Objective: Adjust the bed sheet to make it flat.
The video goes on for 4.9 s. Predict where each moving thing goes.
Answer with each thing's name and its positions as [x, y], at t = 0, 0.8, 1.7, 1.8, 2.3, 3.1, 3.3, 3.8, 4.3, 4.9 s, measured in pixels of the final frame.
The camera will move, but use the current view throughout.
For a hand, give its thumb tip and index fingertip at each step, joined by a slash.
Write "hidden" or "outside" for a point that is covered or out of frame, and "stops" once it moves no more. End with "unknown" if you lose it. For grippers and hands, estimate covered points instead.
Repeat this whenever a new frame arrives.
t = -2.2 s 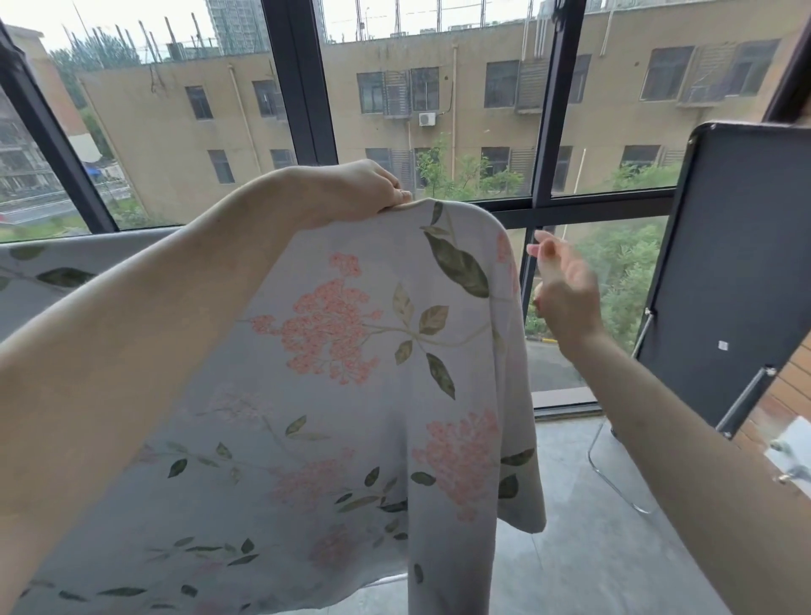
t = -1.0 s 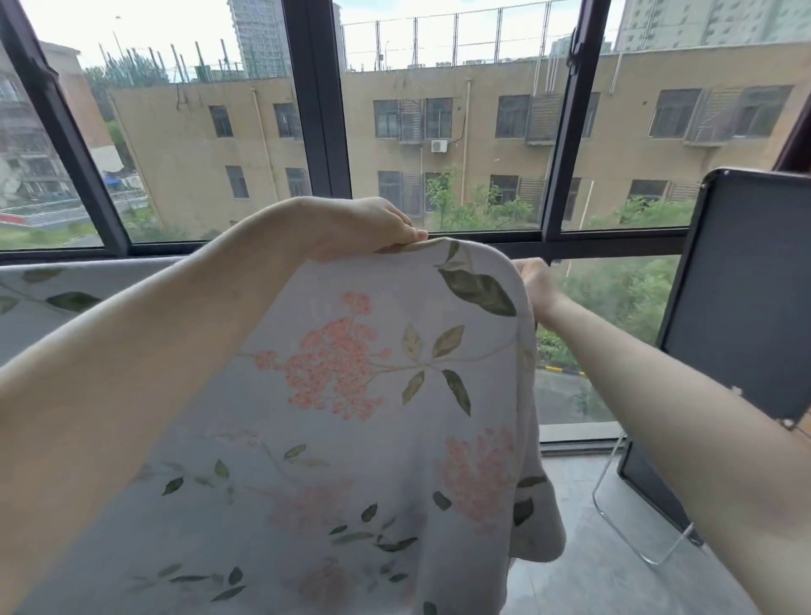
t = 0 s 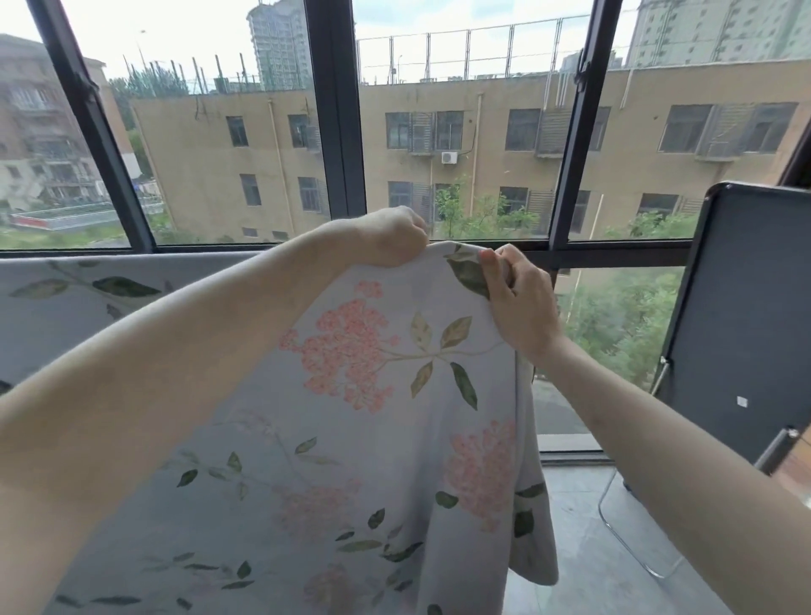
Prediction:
floral bed sheet: [304, 437] [241, 450] outside outside outside outside outside outside outside outside
left hand: [408, 237]/[417, 258] [278, 248]/[242, 285] outside outside outside outside outside outside outside outside
right hand: [486, 246]/[500, 284] [490, 257]/[484, 271] outside outside outside outside outside outside outside outside

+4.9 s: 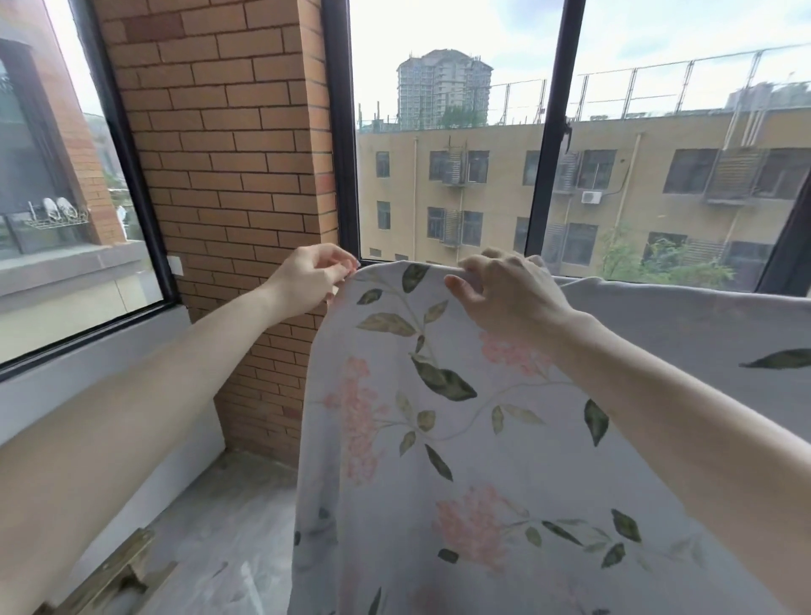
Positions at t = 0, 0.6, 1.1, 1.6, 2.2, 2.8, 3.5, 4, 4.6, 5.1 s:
floral bed sheet: [526, 444] [527, 467] [551, 482] [575, 468] [573, 464] [534, 474] [526, 472] [541, 486] [555, 479] [589, 490]
left hand: [348, 262]/[357, 273] [372, 271]/[381, 291] [343, 399]/[332, 371] [354, 422]/[350, 433] [340, 379]/[339, 384] [325, 378]/[338, 375] [319, 351]/[312, 361] [319, 300]/[327, 303] [395, 279]/[375, 295] [475, 272]/[458, 289]
right hand: [449, 274]/[465, 281] [432, 270]/[460, 297] [455, 365]/[457, 320] [457, 472]/[466, 441] [448, 457]/[450, 431] [443, 300]/[451, 261] [440, 283]/[463, 279] [444, 288]/[466, 281] [553, 284]/[561, 283] [594, 304]/[599, 300]

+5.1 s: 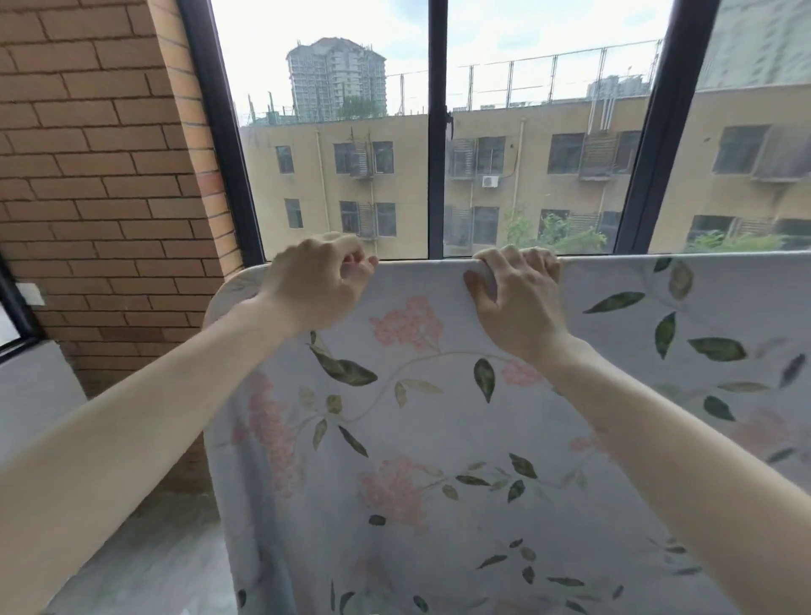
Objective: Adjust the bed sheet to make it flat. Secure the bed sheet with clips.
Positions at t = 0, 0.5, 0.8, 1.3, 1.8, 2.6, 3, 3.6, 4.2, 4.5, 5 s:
floral bed sheet: [494, 437] [662, 412] stops
left hand: [361, 256]/[350, 274] [575, 266]/[553, 266] [725, 273]/[696, 246] outside outside outside outside outside outside outside outside
right hand: [472, 273]/[478, 269] [663, 277]/[658, 250] outside outside outside outside outside outside outside outside outside

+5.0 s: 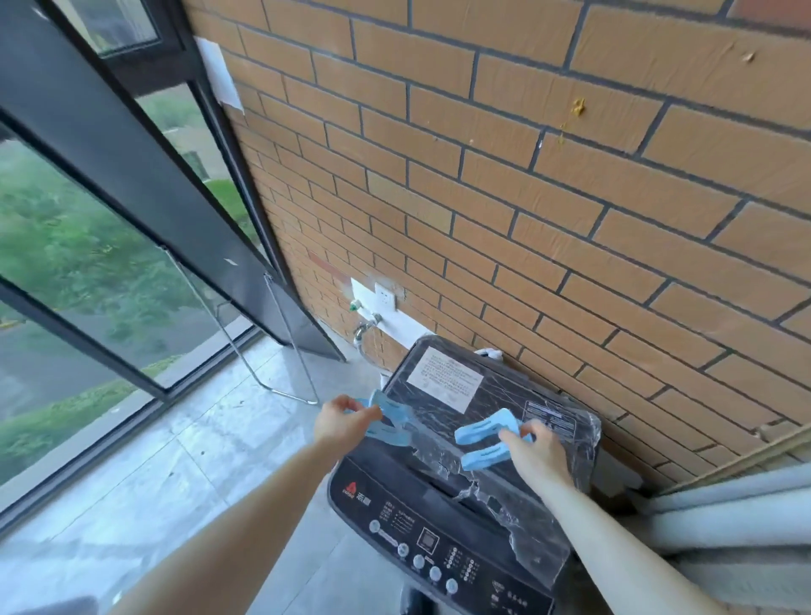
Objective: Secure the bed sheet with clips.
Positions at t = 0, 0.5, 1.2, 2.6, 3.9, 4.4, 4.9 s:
large light blue clip: [384, 420] [41, 547] hidden hidden hidden hidden hidden
large light blue clip: [489, 439] [207, 448] outside hidden hidden hidden hidden
left hand: [377, 411]/[359, 417] [18, 577]/outside unknown
right hand: [502, 430]/[512, 435] [145, 491]/[190, 421] unknown

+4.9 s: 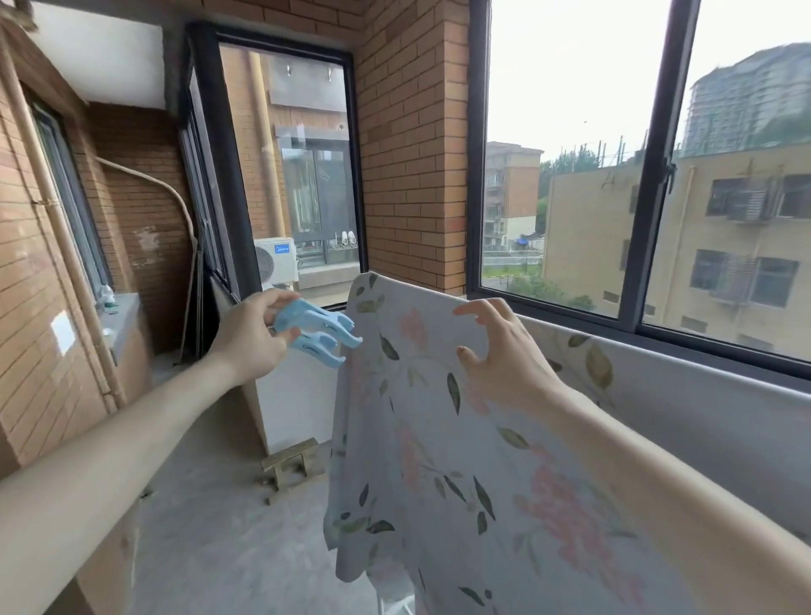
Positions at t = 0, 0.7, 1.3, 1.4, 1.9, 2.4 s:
floral bed sheet: [532, 463] [532, 463] [408, 383] [407, 388] [411, 395] [413, 404]
large light blue clip: [314, 330] [320, 275] [342, 284] [340, 287] [341, 294] [337, 293]
left hand: [300, 334]/[299, 300] [306, 276]/[308, 259] [327, 283]/[330, 270] [325, 285]/[328, 272] [323, 303]/[333, 279] [327, 294]/[336, 266]
right hand: [463, 350]/[457, 313] [395, 292]/[400, 265] [410, 297]/[414, 283] [409, 297]/[414, 284] [411, 300]/[418, 288] [405, 310]/[416, 282]

